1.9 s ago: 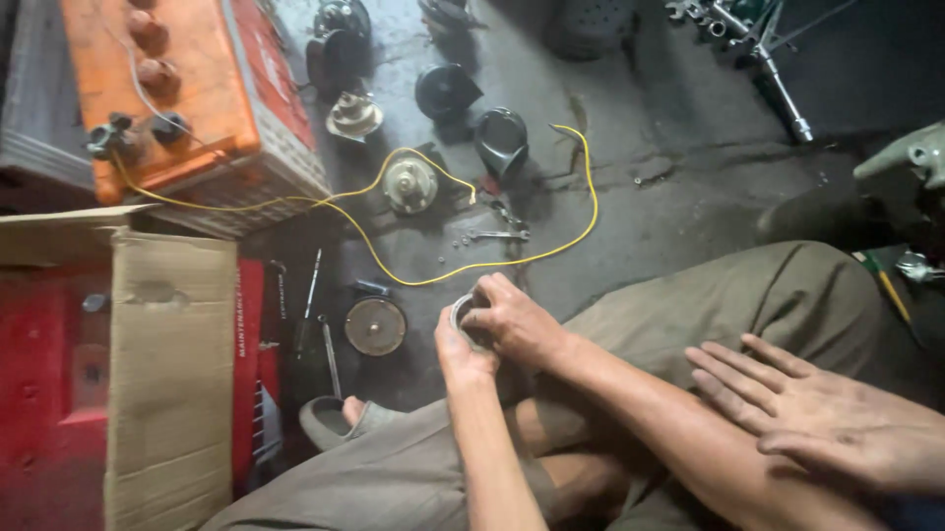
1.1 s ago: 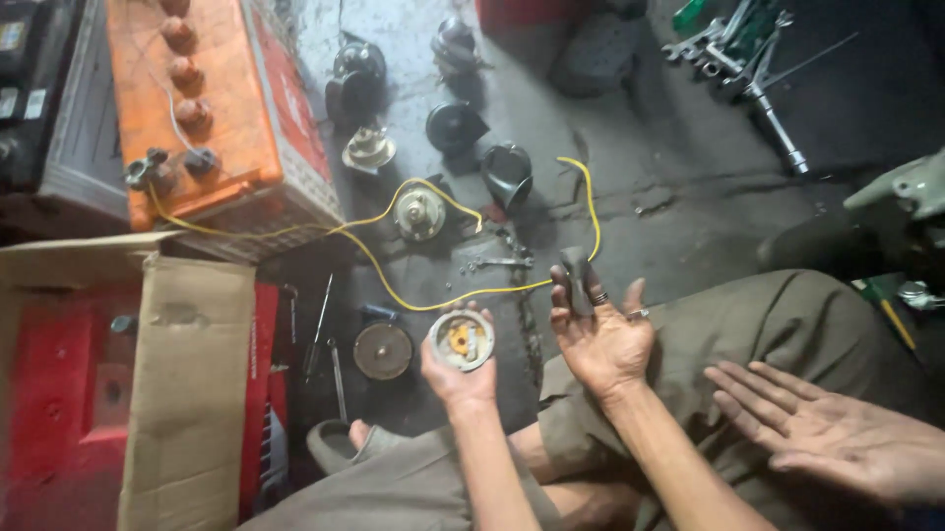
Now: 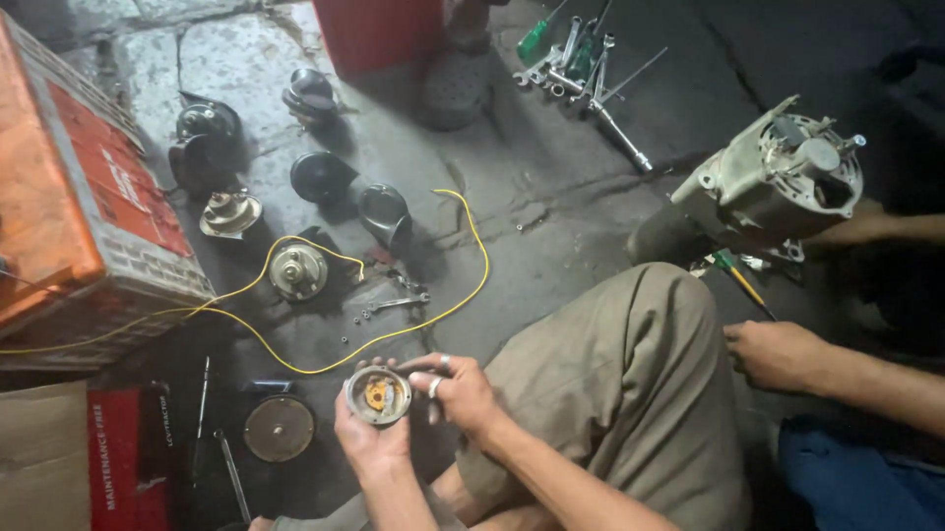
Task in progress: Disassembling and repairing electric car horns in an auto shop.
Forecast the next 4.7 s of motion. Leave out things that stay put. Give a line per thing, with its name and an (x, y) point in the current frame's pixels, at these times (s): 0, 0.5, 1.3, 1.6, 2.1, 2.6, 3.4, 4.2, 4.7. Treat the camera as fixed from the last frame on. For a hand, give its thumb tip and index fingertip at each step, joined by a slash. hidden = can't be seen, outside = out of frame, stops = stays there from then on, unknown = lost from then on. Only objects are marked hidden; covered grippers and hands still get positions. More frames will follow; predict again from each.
folded piece of dark sandpaper: (418, 369) (377, 402) (371, 415) (375, 415) (375, 412) (376, 409) (378, 409) (376, 414) (374, 417)
left hand: (345, 384)/(362, 365) (348, 378)/(376, 363) (344, 394)/(371, 377) (351, 388)/(378, 376) (352, 391)/(380, 375) (355, 395)/(374, 382) stops
right hand: (414, 381)/(404, 371) (389, 416)/(377, 396) (394, 433)/(361, 424) (398, 429)/(368, 424) (398, 427)/(362, 418) (383, 426)/(360, 409) (381, 422)/(363, 410) (381, 423)/(357, 414) (390, 429)/(368, 421)

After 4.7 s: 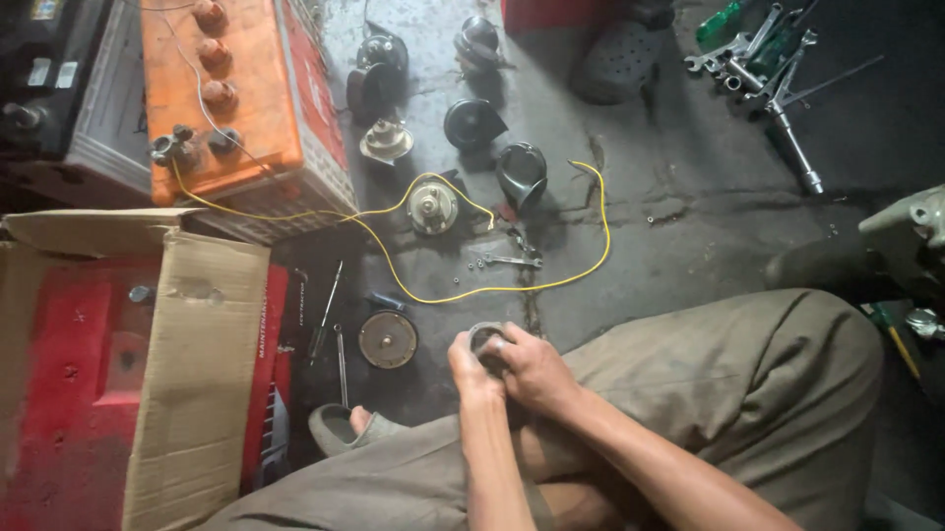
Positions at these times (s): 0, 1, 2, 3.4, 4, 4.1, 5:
folded piece of dark sandpaper: (492, 351) (491, 347) (501, 356) (525, 337) (564, 331) (560, 333) (531, 349)
left hand: (466, 332)/(481, 328) (471, 335)/(487, 329) (472, 333)/(499, 326) (464, 326)/(488, 306) stops
right hand: (502, 367)/(486, 352) (499, 361)/(483, 351) (511, 368)/(491, 357) (540, 362)/(525, 334) (553, 345)/(551, 343) (552, 339)/(556, 338) (539, 343)/(526, 337)

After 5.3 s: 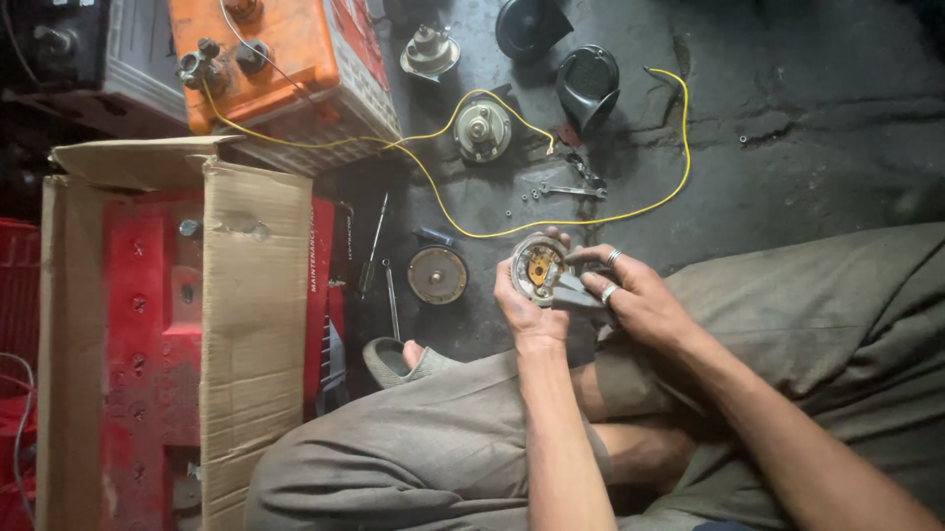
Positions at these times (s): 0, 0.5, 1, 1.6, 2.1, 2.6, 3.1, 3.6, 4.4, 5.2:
round metal horn housing with orange coil: (542, 268) (542, 269) (545, 273) (543, 281) (537, 283) (538, 278) (568, 303) (569, 312) (561, 290) (559, 283)
folded piece of dark sandpaper: (577, 292) (589, 274) (591, 279) (575, 279) (579, 300) (617, 258) (576, 282) (592, 272) (596, 268) (564, 273)
left hand: (512, 255)/(538, 233) (513, 255)/(538, 233) (522, 255)/(539, 242) (519, 260)/(538, 249) (517, 270)/(532, 253) (513, 264)/(528, 249) (546, 266)/(550, 254) (560, 279)/(569, 271) (521, 260)/(552, 248) (537, 263)/(552, 258)
right hand: (586, 276)/(568, 264) (595, 276)/(589, 258) (582, 320)/(563, 292) (584, 309)/(558, 292) (600, 316)/(560, 301) (613, 274)/(598, 246) (581, 284)/(574, 269) (579, 282)/(586, 255) (582, 272)/(578, 260) (558, 275)/(554, 265)

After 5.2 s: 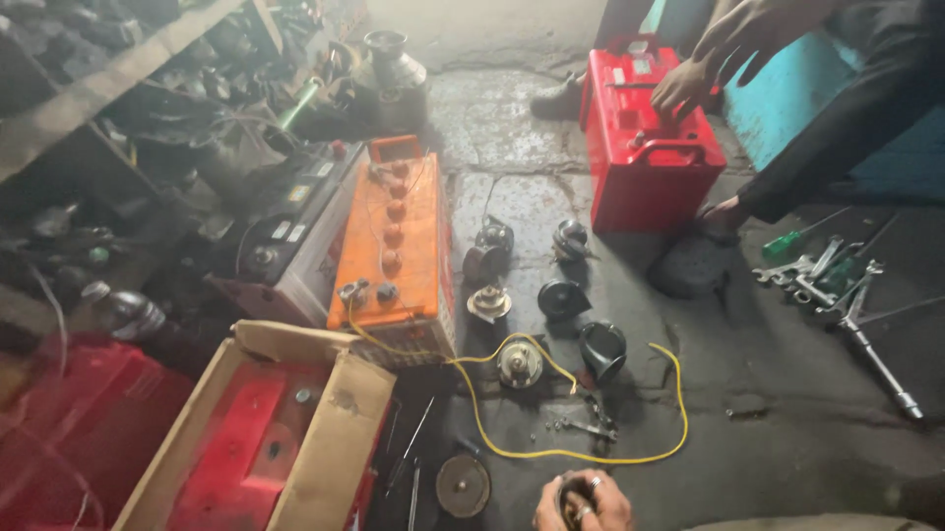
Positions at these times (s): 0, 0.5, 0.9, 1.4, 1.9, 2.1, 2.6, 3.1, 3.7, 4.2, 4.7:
round metal horn housing with orange coil: (574, 501) (582, 493) (589, 485) (599, 475) (601, 479) (605, 480) (603, 468) (604, 472) (594, 461) (598, 464) (603, 470)
folded piece of dark sandpaper: (582, 488) (589, 475) (595, 463) (604, 446) (603, 460) (626, 476) (605, 467) (608, 472) (593, 451) (597, 455) (613, 472)

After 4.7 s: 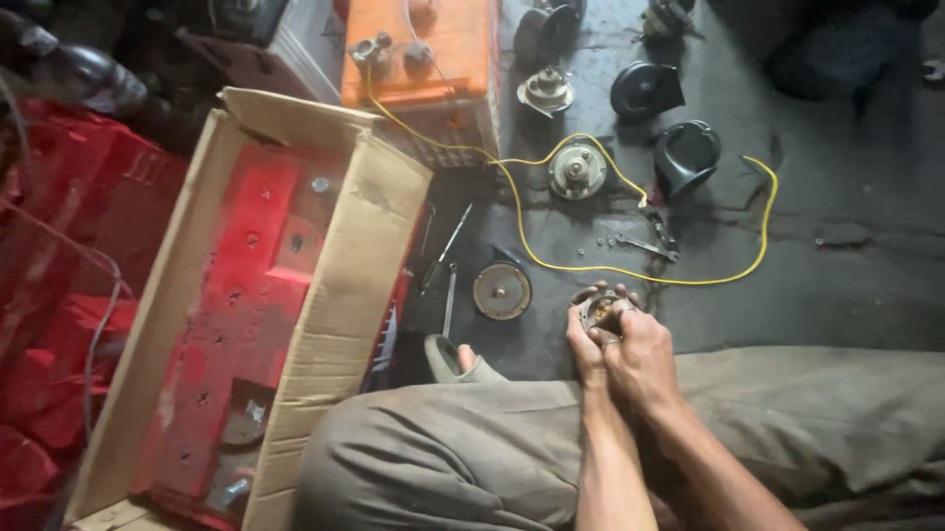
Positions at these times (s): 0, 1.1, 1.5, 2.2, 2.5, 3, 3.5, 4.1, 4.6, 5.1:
round metal horn housing with orange coil: (601, 316) (579, 309) (584, 305) (591, 309) (589, 310) (585, 307) (594, 314) (593, 312) stops
folded piece of dark sandpaper: (613, 322) (624, 317) (630, 309) (637, 307) (627, 289) (621, 284) (640, 314) (633, 293) (638, 311) (637, 304)
left hand: (581, 299)/(598, 287) (538, 285)/(574, 278) (547, 295)/(575, 281) (552, 302)/(577, 283) (551, 303)/(575, 284) (553, 302)/(577, 286) (564, 302)/(582, 286) stops
right hand: (596, 325)/(601, 315) (609, 308)/(614, 309) (612, 308)/(619, 308) (616, 301)/(624, 304) (612, 291)/(622, 293) (609, 294)/(617, 296) (619, 307)/(627, 308) (617, 293)/(626, 296) (620, 305)/(633, 310) (618, 306)/(630, 308)

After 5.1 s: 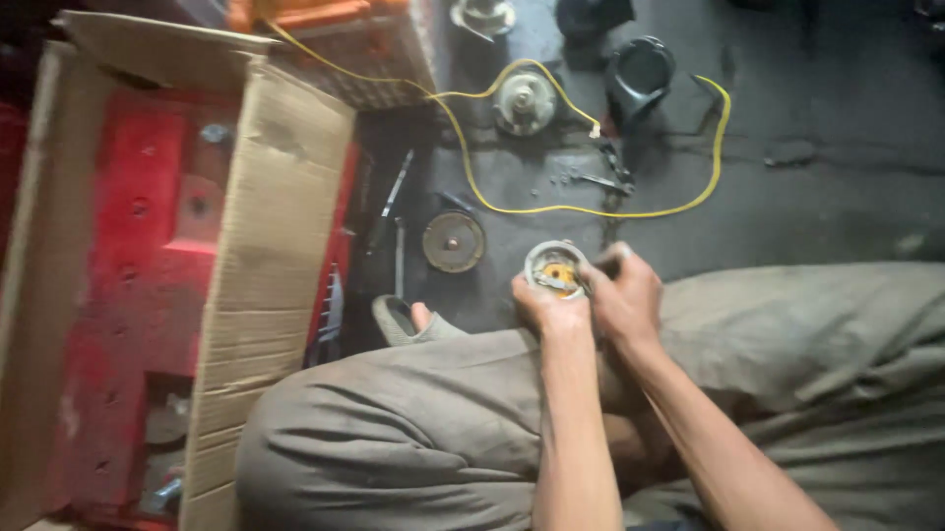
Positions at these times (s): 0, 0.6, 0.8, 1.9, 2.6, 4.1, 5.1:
round metal horn housing with orange coil: (557, 271) (561, 272) (558, 281) (574, 297) (553, 292) (560, 291) (583, 312)
folded piece of dark sandpaper: (604, 268) (606, 280) (605, 269) (619, 285) (589, 272) (602, 277) (635, 303)
left hand: (524, 267)/(542, 246) (530, 271)/(552, 249) (529, 275)/(549, 253) (536, 262)/(558, 253) (515, 265)/(534, 257) (524, 266)/(539, 257) (524, 258)/(562, 233)
right hand: (584, 272)/(597, 273) (585, 277)/(600, 279) (589, 266)/(602, 268) (598, 276)/(605, 284) (572, 269)/(583, 277) (587, 273)/(597, 290) (645, 279)/(616, 289)

